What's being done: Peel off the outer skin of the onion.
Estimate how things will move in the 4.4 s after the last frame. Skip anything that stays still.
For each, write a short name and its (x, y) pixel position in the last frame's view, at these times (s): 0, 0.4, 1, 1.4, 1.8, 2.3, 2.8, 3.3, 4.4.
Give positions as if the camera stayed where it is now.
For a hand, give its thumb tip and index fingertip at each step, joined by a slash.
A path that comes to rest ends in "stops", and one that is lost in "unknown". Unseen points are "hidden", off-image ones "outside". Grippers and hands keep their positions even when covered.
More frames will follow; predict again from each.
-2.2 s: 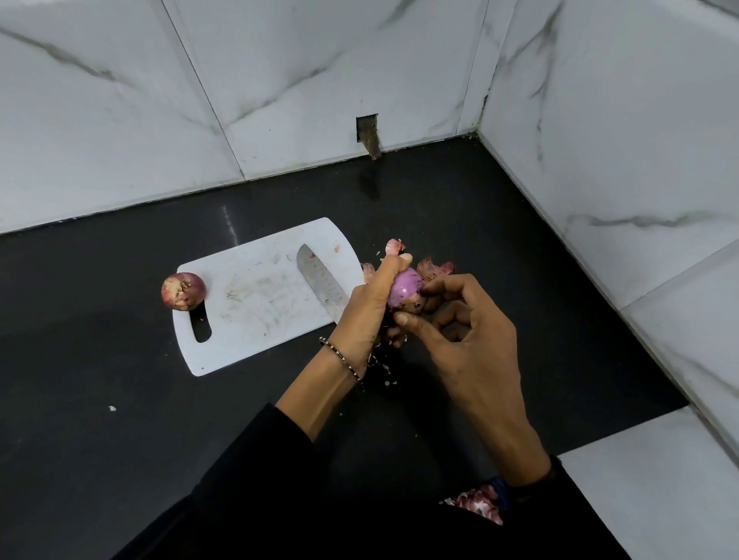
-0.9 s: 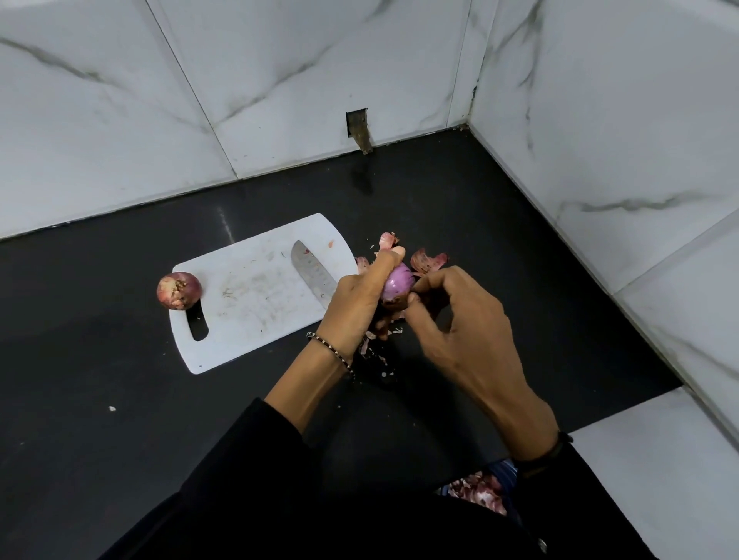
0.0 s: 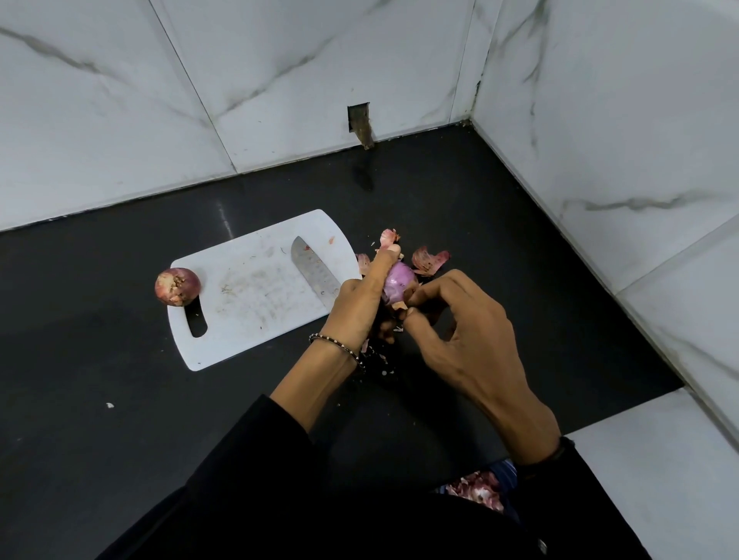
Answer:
partly peeled red onion: (398, 283) (389, 281) (385, 275) (370, 268) (381, 282) (386, 293) (397, 300) (400, 294) (389, 283)
left hand: (392, 243)/(412, 298) (385, 242)/(399, 273) (368, 244)/(409, 280) (350, 245)/(410, 283) (375, 249)/(410, 300) (391, 250)/(398, 309) (406, 263)/(412, 301) (412, 253)/(408, 305) (384, 242)/(400, 296)
right hand: (410, 312)/(410, 307) (416, 294)/(412, 292) (424, 286)/(418, 291) (428, 285)/(419, 291) (433, 284)/(438, 276) (400, 302)/(416, 270) (389, 332)/(415, 288) (391, 327)/(424, 284) (413, 295)/(414, 290)

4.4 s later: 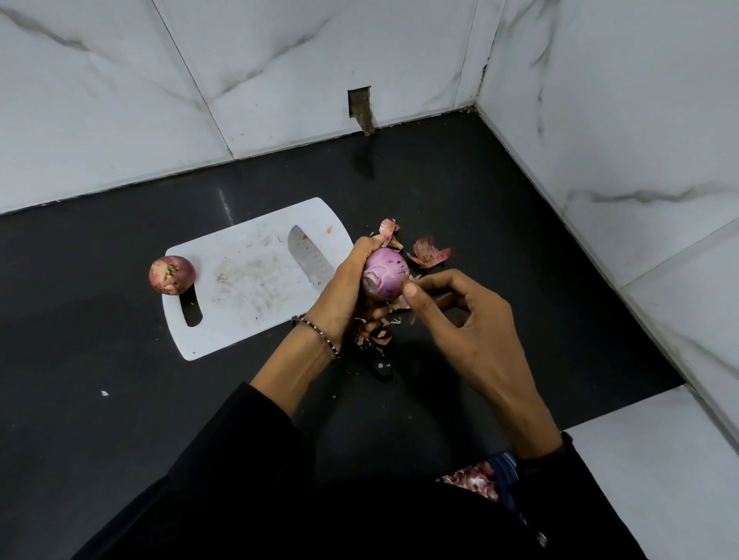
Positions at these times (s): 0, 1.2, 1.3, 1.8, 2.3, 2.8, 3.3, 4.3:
partly peeled red onion: (386, 275) (395, 285) (398, 290) (412, 315) (399, 310) (398, 304) (418, 319) (409, 320)
left hand: (382, 233)/(397, 288) (395, 249)/(424, 295) (398, 281)/(415, 289) (418, 276)/(438, 306) (404, 283)/(423, 301) (428, 335)/(413, 278) (443, 348)/(428, 300) (431, 357)/(421, 307)
right hand: (410, 288)/(411, 283) (412, 260)/(403, 232) (392, 251)/(393, 223) (440, 205)/(409, 217) (462, 214)/(420, 234) (432, 236)/(426, 255) (454, 216)/(446, 264) (445, 215)/(430, 269)

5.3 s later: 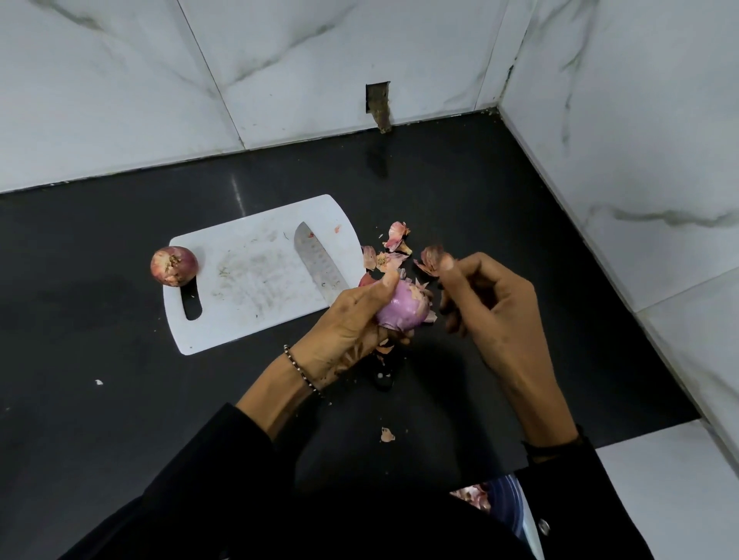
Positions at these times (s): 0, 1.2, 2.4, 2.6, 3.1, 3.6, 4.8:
partly peeled red onion: (403, 305) (404, 296) (413, 288) (414, 291) (413, 288) (410, 293) (419, 285)
left hand: (414, 286)/(428, 294) (433, 254)/(449, 276) (439, 244)/(448, 272) (439, 249)/(446, 277) (448, 242)/(448, 278) (429, 251)/(442, 283) (440, 241)/(418, 300)
right hand: (442, 262)/(439, 286) (384, 330)/(426, 282) (395, 320)/(443, 294) (395, 323)/(439, 281) (397, 323)/(436, 310) (389, 325)/(433, 283) (412, 312)/(444, 294)

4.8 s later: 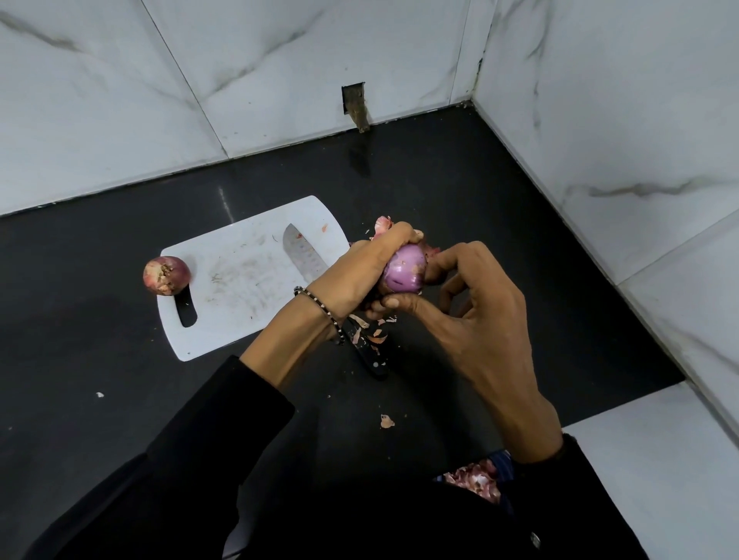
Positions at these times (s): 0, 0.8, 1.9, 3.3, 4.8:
partly peeled red onion: (403, 270) (403, 278) (398, 278) (402, 297) (394, 299)
left hand: (420, 227)/(404, 286) (417, 241)/(407, 298) (415, 241)/(410, 303) (423, 260)/(415, 305) (423, 259)/(405, 326)
right hand: (396, 294)/(426, 276) (395, 302)/(425, 266) (388, 304)/(414, 291) (396, 325)/(416, 289) (391, 331)/(419, 289)

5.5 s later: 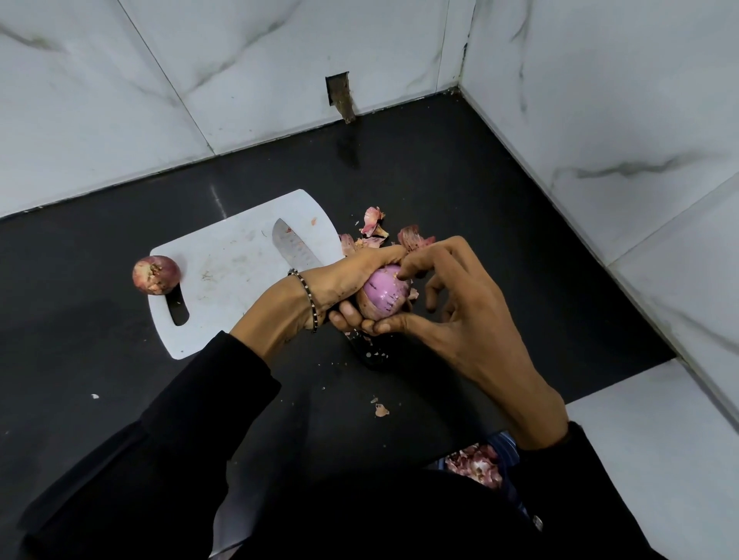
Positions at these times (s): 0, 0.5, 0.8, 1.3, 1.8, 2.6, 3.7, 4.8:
partly peeled red onion: (383, 292) (393, 290) (396, 294) (400, 301) (389, 297) (376, 267) (369, 256) (379, 261)
right hand: (380, 323)/(400, 275) (401, 297)/(421, 284) unknown

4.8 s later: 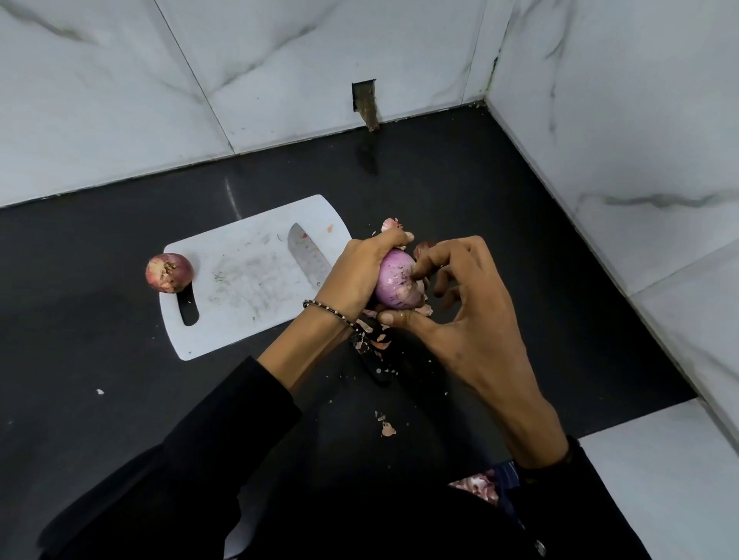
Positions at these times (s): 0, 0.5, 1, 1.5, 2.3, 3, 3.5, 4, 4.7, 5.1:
partly peeled red onion: (400, 281) (400, 281) (406, 295) (413, 296) (390, 290) (394, 283) (395, 276) (395, 282) (390, 282) (388, 283)
left hand: (417, 236)/(421, 254) (407, 230)/(426, 253) (399, 230)/(391, 248) (407, 247)/(437, 276) (378, 231)/(411, 269) (398, 230)/(417, 261) (406, 232)/(426, 279) (418, 244)/(431, 271) (416, 244)/(423, 281) (417, 249)/(416, 298)
right hand: (383, 316)/(414, 275) (408, 263)/(410, 242) (435, 208)/(431, 200) (466, 229)/(450, 243) (402, 296)/(435, 261) (444, 271)/(434, 275) (434, 268)/(437, 261) (386, 319)/(411, 271) (376, 318)/(409, 273) (376, 317)/(408, 301)

